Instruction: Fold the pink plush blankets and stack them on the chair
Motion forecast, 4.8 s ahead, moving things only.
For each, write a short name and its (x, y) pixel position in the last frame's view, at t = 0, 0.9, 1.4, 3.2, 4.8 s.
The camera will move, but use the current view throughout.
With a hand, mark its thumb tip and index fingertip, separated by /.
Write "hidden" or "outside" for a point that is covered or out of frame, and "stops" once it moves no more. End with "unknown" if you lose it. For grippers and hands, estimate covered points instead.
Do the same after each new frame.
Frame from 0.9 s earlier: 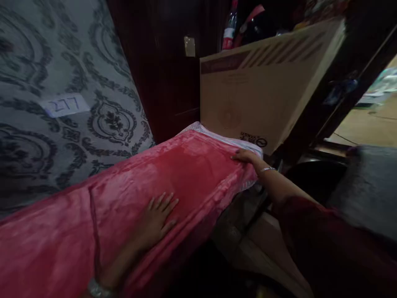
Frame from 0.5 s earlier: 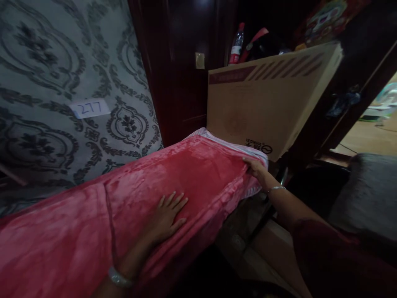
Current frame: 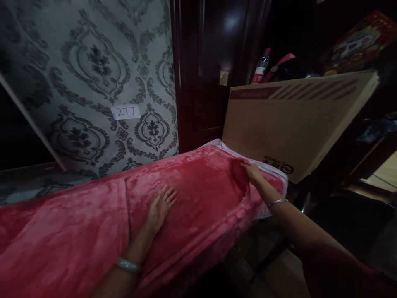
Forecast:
pink plush blanket: (171, 199) (163, 213) (157, 219) stops
left hand: (162, 190)/(169, 186) (167, 182)/(161, 173) unknown
right hand: (232, 159)/(232, 163) (194, 224)/(177, 210) (174, 252)/(154, 243) (173, 258)/(150, 246) (222, 220)/(214, 201)

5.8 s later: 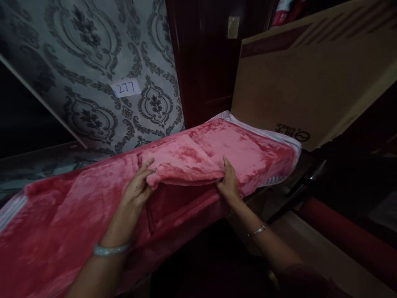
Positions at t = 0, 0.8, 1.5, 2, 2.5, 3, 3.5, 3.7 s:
pink plush blanket: (174, 174) (168, 183) (178, 182) (181, 182) (171, 187) (167, 186) (160, 187) (162, 183)
left hand: (156, 172)/(154, 159) (174, 153)/(176, 148) (186, 139)/(183, 139) (186, 140)/(183, 140) (171, 155)/(164, 150) (161, 163)/(159, 156) (147, 178)/(148, 170) (146, 177)/(147, 169)
right hand: (216, 176)/(223, 157) (224, 185)/(218, 167) (225, 186)/(219, 169) (226, 188)/(218, 173) (228, 185)/(218, 174) (227, 185)/(220, 170) (222, 170)/(218, 161) (206, 155)/(204, 156)

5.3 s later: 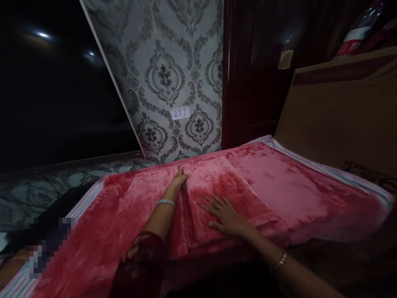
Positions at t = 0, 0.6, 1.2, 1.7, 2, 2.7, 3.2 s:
right hand: (208, 224)/(200, 205) (207, 225)/(200, 205) (208, 224)/(201, 206) (208, 225)/(202, 207) (209, 224)/(202, 208) (260, 200)/(259, 191) (254, 199)/(252, 188)

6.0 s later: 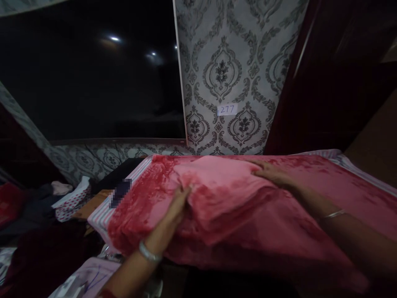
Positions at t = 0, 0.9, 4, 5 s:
pink plush blanket: (226, 192) (251, 199) (231, 188) (232, 187)
left hand: (202, 194)/(199, 184) (202, 192)/(205, 180) (193, 196)/(188, 198) (197, 187)/(190, 182)
right hand: (251, 174)/(245, 166) (296, 250)/(284, 223) (283, 201)/(283, 207) (282, 197)/(280, 186)

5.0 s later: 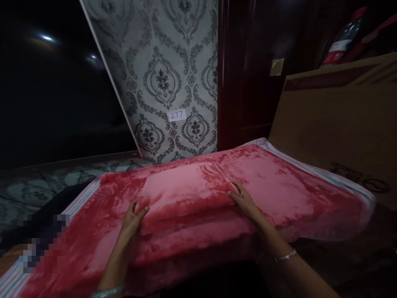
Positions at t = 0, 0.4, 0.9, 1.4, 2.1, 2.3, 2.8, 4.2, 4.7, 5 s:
pink plush blanket: (186, 195) (186, 200) (192, 198) (192, 207) (189, 209) (188, 206) (188, 204) (189, 204) stops
left hand: (148, 206)/(142, 201) (140, 210)/(132, 204) (183, 181)/(178, 173) (186, 186)/(179, 176) (171, 184)/(163, 179) unknown
right hand: (228, 191)/(227, 181) (235, 198)/(233, 188) (212, 164)/(212, 161) (221, 171)/(219, 171) (197, 183)/(197, 175) (197, 183)/(197, 174) (197, 197)/(196, 186) (231, 202)/(232, 188) (229, 205)/(228, 190) (201, 221)/(196, 206)

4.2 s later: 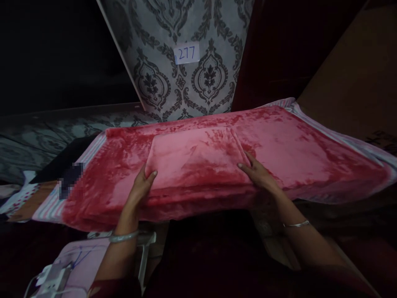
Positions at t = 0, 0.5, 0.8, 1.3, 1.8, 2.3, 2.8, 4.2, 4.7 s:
left hand: (155, 170)/(150, 162) (158, 171)/(150, 158) (196, 176)/(191, 159) (188, 176)/(184, 162) (161, 177)/(156, 167) (179, 141)/(175, 133) (179, 142)/(174, 137) unknown
right hand: (239, 163)/(242, 149) (237, 165)/(238, 150) (207, 177)/(202, 163) (212, 174)/(208, 163) (232, 171)/(229, 161) (209, 134)/(210, 127) (207, 137)/(208, 133) (235, 141)/(234, 138) (229, 139)/(228, 125)

